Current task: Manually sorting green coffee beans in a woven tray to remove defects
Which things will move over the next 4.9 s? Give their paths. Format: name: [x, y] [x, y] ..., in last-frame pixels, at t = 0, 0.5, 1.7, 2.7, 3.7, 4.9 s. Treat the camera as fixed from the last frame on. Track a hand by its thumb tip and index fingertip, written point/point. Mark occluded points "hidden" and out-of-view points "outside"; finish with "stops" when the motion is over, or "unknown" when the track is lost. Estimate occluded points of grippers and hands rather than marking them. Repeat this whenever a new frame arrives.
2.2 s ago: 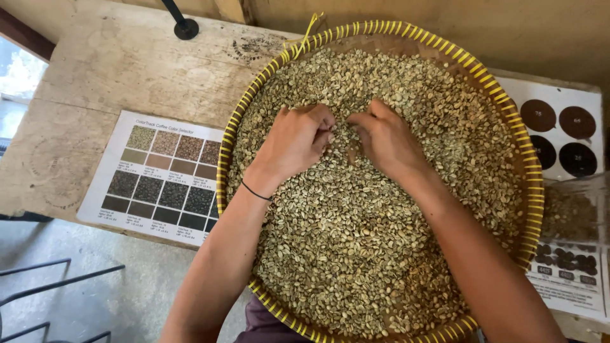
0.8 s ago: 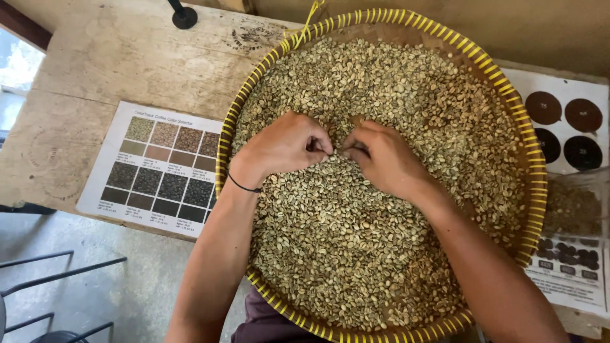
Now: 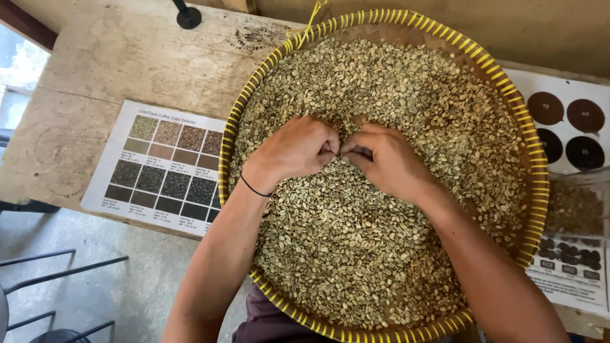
left hand: [330, 163]/[330, 162] [333, 161]/[330, 162] [325, 157]/[334, 159] [334, 133]/[338, 145] [332, 147]/[336, 146] [351, 118]/[359, 135]
right hand: [354, 155]/[346, 154] [348, 163]/[345, 157] [377, 139]/[369, 137] [356, 160]/[350, 156] [390, 151]/[378, 152] [379, 170]/[374, 159]

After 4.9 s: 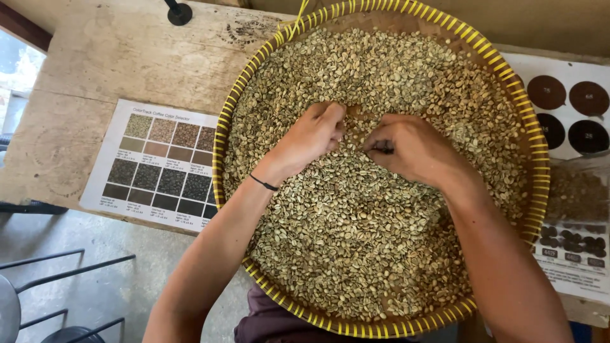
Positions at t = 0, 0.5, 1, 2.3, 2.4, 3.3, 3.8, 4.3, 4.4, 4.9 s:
left hand: [342, 107]/[351, 124] [349, 112]/[356, 124] [347, 109]/[358, 126] [344, 142]/[350, 141] [347, 144]/[353, 142] [345, 115]/[343, 129] [343, 117]/[351, 130] [373, 79]/[387, 102] [400, 90]/[405, 96] [455, 135]/[471, 87]
right hand: [373, 159]/[368, 149] [376, 158]/[368, 149] [374, 144]/[368, 141] [392, 152]/[384, 147] [399, 146]/[392, 142] [358, 157]/[357, 155] [364, 135]/[362, 133] [394, 89]/[355, 106] [396, 86]/[356, 101] [393, 102]/[366, 113]

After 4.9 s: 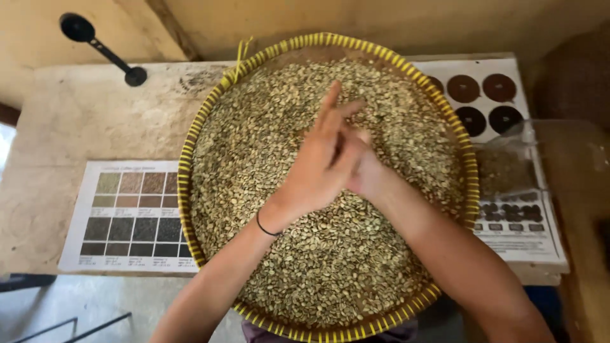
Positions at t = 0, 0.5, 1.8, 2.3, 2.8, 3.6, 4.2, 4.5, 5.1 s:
left hand: [360, 144]/[366, 104] [359, 168]/[348, 132] [308, 139]/[301, 118] [297, 150]/[300, 121] [324, 162]/[329, 155] [325, 159]/[329, 158] [313, 137]/[313, 135] [318, 141]/[329, 139] [318, 133]/[329, 150]
right hand: [328, 122]/[309, 135] [539, 67]/[523, 114] [278, 219]/[281, 180] [349, 219]/[323, 203] [364, 156]/[357, 157] [370, 143]/[370, 135] [357, 147]/[355, 142] [355, 146]/[353, 144] [357, 159]/[356, 156]

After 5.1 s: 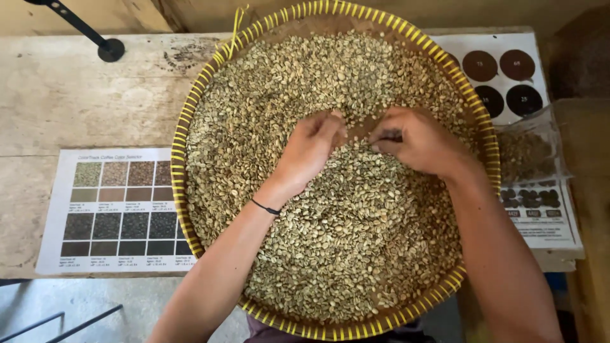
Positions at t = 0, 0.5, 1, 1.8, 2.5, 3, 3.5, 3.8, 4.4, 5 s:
left hand: [335, 119]/[347, 138] [364, 155]/[372, 151] [353, 151]/[363, 142] [352, 147]/[360, 137] [350, 146]/[351, 146] [350, 125]/[363, 136] [321, 95]/[319, 109] [300, 87]/[312, 113] [320, 164]/[329, 160] [318, 128]/[328, 131]
right hand: [376, 147]/[374, 143] [388, 142]/[386, 139] [391, 139]/[386, 137] [388, 136]/[382, 130] [380, 132]/[375, 128] [358, 134]/[361, 130] [375, 196]/[374, 201] [342, 142]/[321, 120] [374, 115]/[370, 112] [353, 146]/[349, 139]

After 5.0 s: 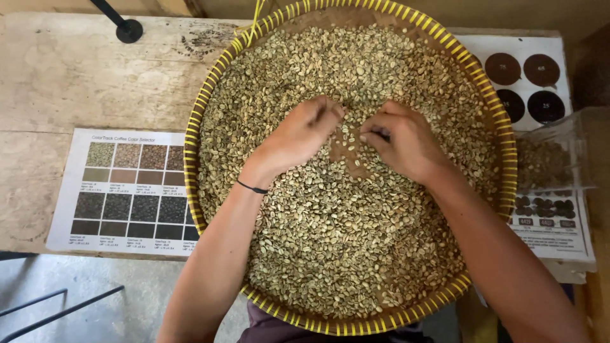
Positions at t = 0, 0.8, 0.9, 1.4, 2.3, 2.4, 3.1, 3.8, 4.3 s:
left hand: [334, 119]/[344, 123] [307, 88]/[309, 99] [307, 86]/[314, 98] [331, 98]/[346, 115] [289, 88]/[308, 84] [291, 87]/[312, 86] [310, 127]/[317, 123] [322, 138]/[325, 132] [332, 128]/[340, 128]
right hand: [367, 140]/[364, 132] [342, 150]/[337, 144] [327, 149]/[321, 144] [362, 115]/[352, 107] [342, 134]/[323, 111] [362, 121]/[346, 104] [373, 119]/[365, 115] [348, 137]/[343, 125] [362, 141]/[357, 132]

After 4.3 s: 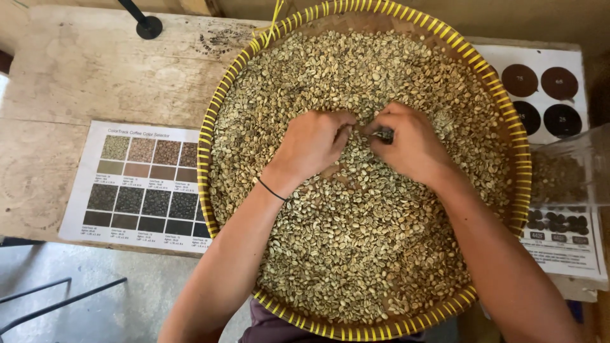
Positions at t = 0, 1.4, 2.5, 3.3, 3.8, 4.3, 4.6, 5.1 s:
left hand: [346, 131]/[353, 132] [379, 194]/[386, 188] [337, 106]/[350, 117] [315, 86]/[313, 111] [320, 112]/[337, 115] [317, 108]/[324, 113] [322, 114]/[330, 116] [301, 92]/[310, 103]
right hand: [374, 145]/[370, 136] [387, 151]/[385, 148] [389, 159]/[381, 156] [370, 114]/[350, 116] [383, 126]/[374, 111] [337, 184]/[329, 175] [341, 181]/[333, 177] [288, 211]/[266, 170]

